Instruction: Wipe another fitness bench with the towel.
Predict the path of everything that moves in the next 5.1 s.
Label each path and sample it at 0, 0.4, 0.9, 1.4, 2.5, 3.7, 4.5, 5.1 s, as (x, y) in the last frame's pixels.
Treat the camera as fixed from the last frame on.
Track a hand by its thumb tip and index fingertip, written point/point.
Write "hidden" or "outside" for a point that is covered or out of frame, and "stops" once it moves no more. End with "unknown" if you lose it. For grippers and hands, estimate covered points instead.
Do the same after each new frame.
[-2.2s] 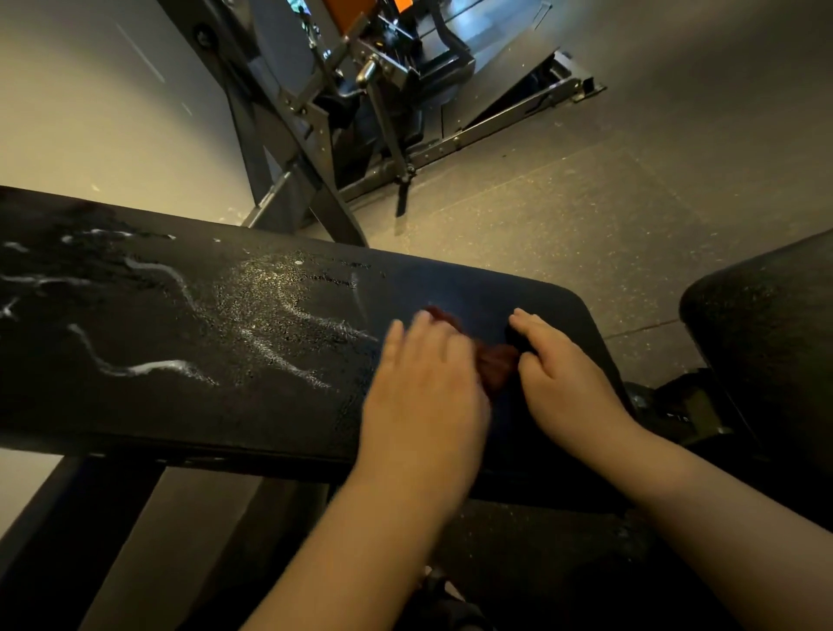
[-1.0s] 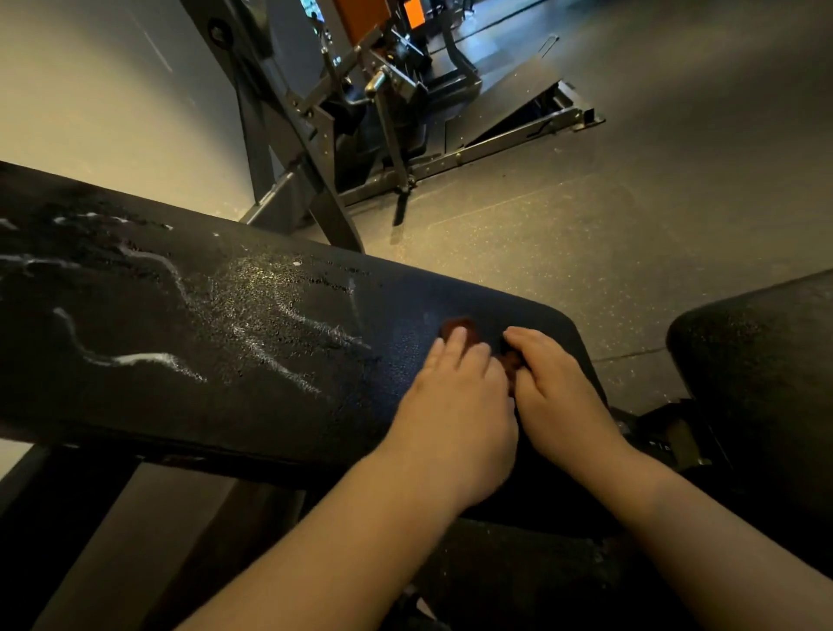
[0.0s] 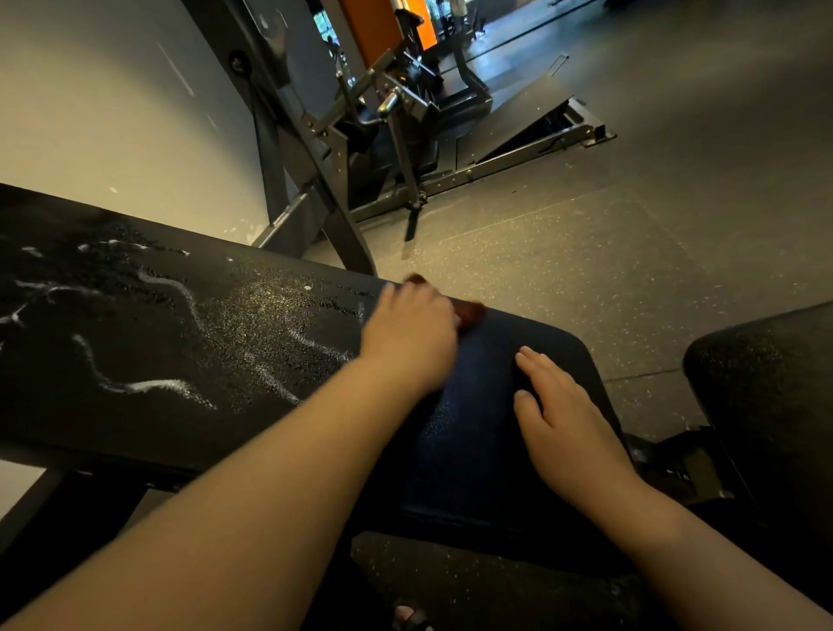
dark red-brown towel: (450, 306) (477, 314) (461, 290) (490, 303) (569, 331) (507, 404) (459, 421) (506, 457)
left hand: (452, 314)/(441, 306) (475, 315)/(468, 305) (468, 297)/(460, 292) (489, 311)/(482, 300) (564, 329)/(559, 324) (543, 456)/(528, 402) (462, 460)/(456, 400) (461, 490)/(457, 415)
right hand: (520, 386)/(516, 342) (507, 373)/(517, 335) (518, 355)/(527, 320) (531, 355)/(552, 324) (600, 390)/(583, 352) (587, 402)/(567, 362) (526, 467)/(537, 396) (524, 459)/(516, 434)

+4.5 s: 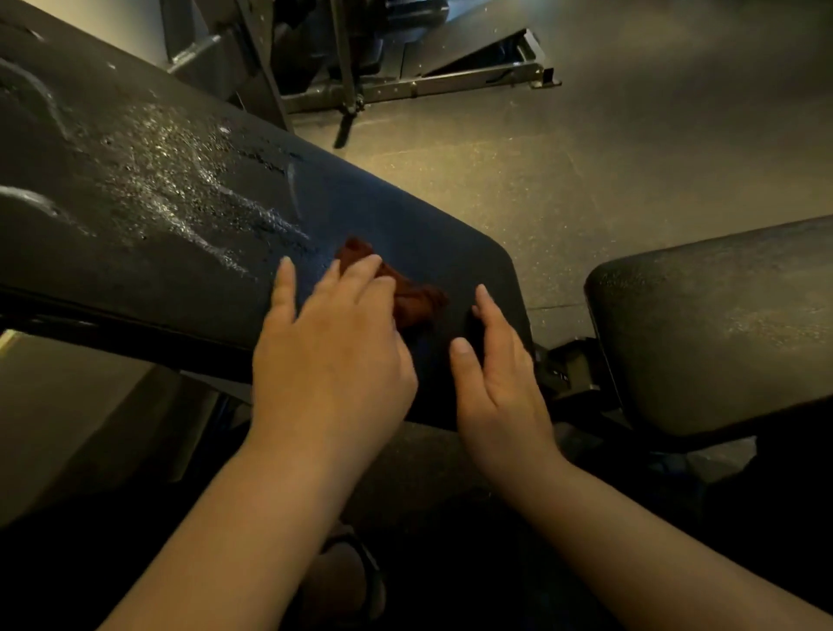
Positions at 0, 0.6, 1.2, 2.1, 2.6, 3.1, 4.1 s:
dark red-brown towel: (396, 290) (434, 335) (447, 318) (425, 284) (407, 254) (445, 239) (402, 257)
left hand: (396, 324)/(393, 273) (390, 354)/(392, 289) (411, 356)/(410, 325) (409, 318)/(399, 295) (414, 318)/(404, 301) (412, 324)/(401, 307) (418, 322)/(405, 308)
right hand: (454, 339)/(472, 279) (451, 336)/(445, 317) (460, 326)/(454, 293) (445, 289)/(424, 254) (431, 270)/(411, 238) (459, 257)/(444, 231) (429, 279)/(404, 238)

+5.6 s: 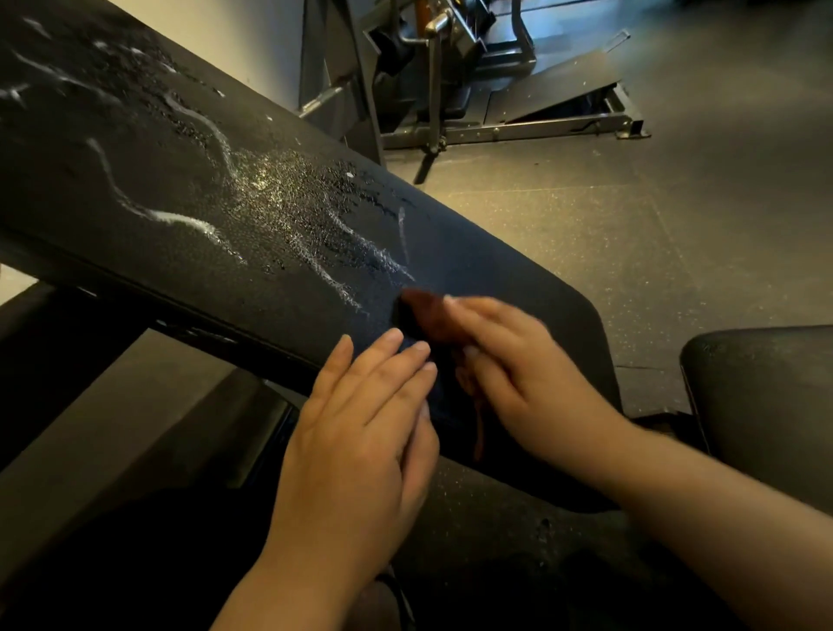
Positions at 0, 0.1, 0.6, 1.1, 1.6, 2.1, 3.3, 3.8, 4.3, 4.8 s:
dark red-brown towel: (440, 328) (464, 302) (522, 355) (549, 411) (580, 412) (582, 423) (543, 398) (513, 355) (500, 331) (494, 297)
left hand: (423, 403)/(433, 370) (411, 400)/(421, 364) (390, 404)/(402, 363) (395, 402)/(405, 364) (430, 390)/(434, 356) (501, 405)/(487, 371) (517, 385)/(517, 353) (490, 367)/(493, 326) (473, 332)/(484, 295) (492, 328)/(501, 287)
right hand: (465, 348)/(436, 301) (481, 308)/(462, 266) (541, 369)/(533, 328) (564, 435)/(553, 379) (591, 420)/(575, 385) (595, 434)/(584, 389) (550, 412)/(527, 372) (519, 369)/(505, 332) (512, 365)/(499, 297) (520, 322)/(499, 275)

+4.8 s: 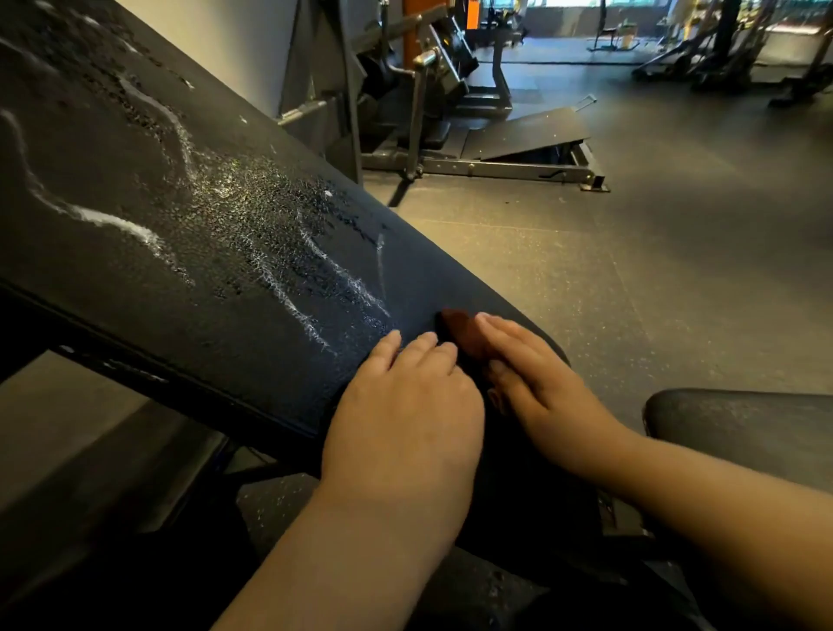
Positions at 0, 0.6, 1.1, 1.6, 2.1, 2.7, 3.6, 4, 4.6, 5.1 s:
dark red-brown towel: (470, 340) (489, 302) (479, 296) (444, 294) (399, 308) (392, 336) (335, 304) (331, 283) (362, 253) (354, 238)
left hand: (471, 379)/(480, 332) (470, 403)/(470, 325) (457, 411)/(440, 376) (414, 444)/(412, 397) (376, 431)/(392, 403) (374, 427)/(390, 405) (313, 373)/(330, 352) (312, 317)/(316, 320) (325, 318)/(329, 303) (312, 345)/(323, 319)
right hand: (495, 369)/(477, 317) (498, 314)/(475, 292) (484, 308)/(461, 290) (452, 313)/(434, 281) (418, 343)/(398, 288) (429, 372)/(394, 320) (366, 328)/(337, 277) (351, 318)/(327, 273) (382, 263)/(372, 229) (373, 250)/(364, 213)

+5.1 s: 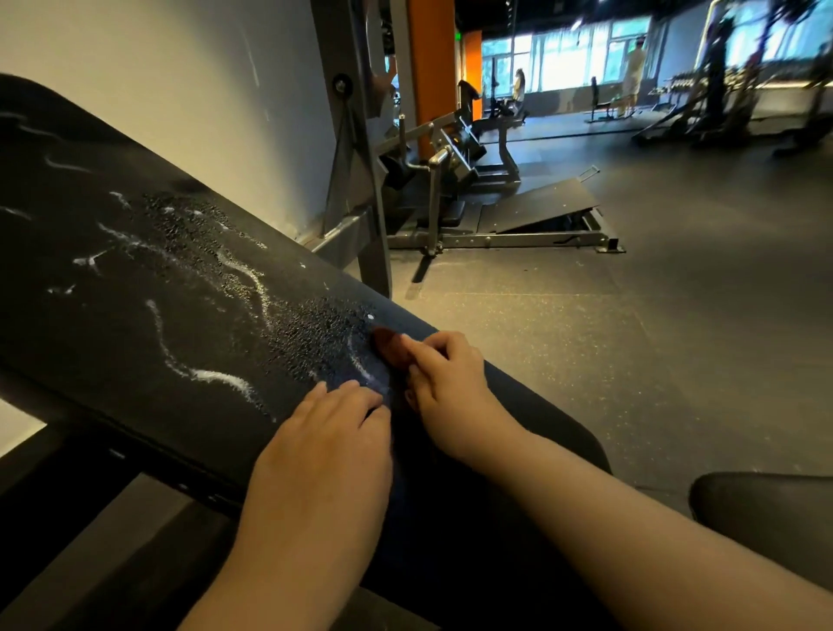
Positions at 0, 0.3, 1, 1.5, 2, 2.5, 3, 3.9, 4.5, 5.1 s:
dark red-brown towel: (396, 354) (388, 379) (423, 332) (421, 332) (416, 339) (419, 341) (421, 333) (436, 344) (412, 372) (440, 357)
left hand: (366, 459)/(375, 433) (398, 440)/(397, 431) (402, 447)/(397, 438) (402, 451)/(398, 434) (406, 445)/(399, 432) (406, 446)/(399, 435) (404, 443)/(398, 435) stops
right hand: (412, 364)/(403, 330) (413, 405)/(391, 363) (438, 342)/(422, 314) (438, 339)/(423, 315) (433, 351)/(415, 318) (433, 351)/(414, 322) (433, 348)/(419, 316) (441, 352)/(411, 325) (428, 393)/(403, 359) (454, 360)/(433, 328)

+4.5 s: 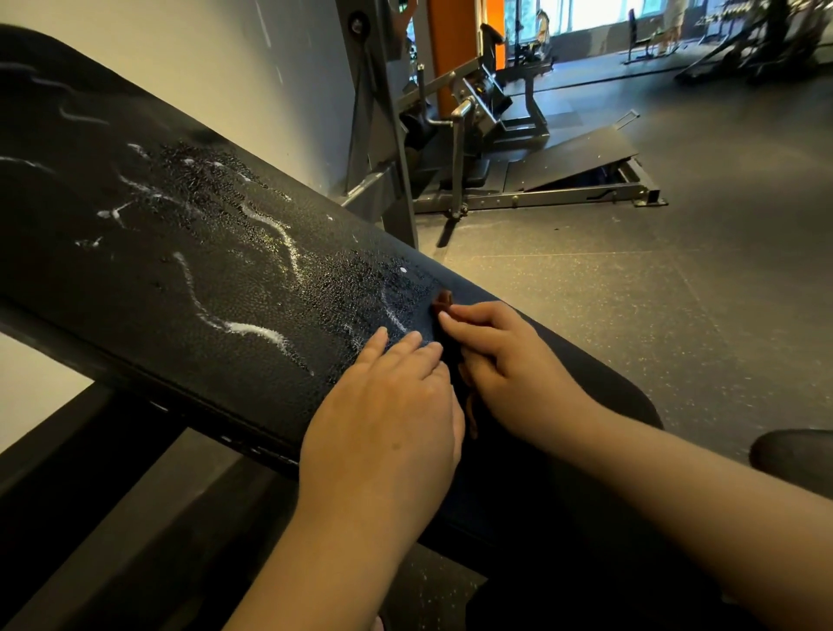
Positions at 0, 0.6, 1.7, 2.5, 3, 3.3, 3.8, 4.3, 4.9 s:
dark red-brown towel: (448, 325) (476, 310) (471, 348) (482, 375) (474, 390) (477, 400) (462, 401) (398, 375) (391, 353)
left hand: (445, 396)/(436, 383) (446, 397)/(434, 382) (451, 448)/(452, 420) (391, 467)/(394, 427) (380, 471)/(386, 430) (364, 469)/(371, 431) (362, 466)/(366, 421) (480, 469)/(456, 387) (391, 411)/(388, 354)
right hand: (466, 346)/(438, 312) (491, 312)/(468, 280) (483, 379)/(461, 329) (500, 402)/(474, 353) (483, 429)/(458, 366) (499, 421)/(466, 365) (486, 422)/(451, 365) (476, 369)/(451, 333) (487, 405)/(471, 343)

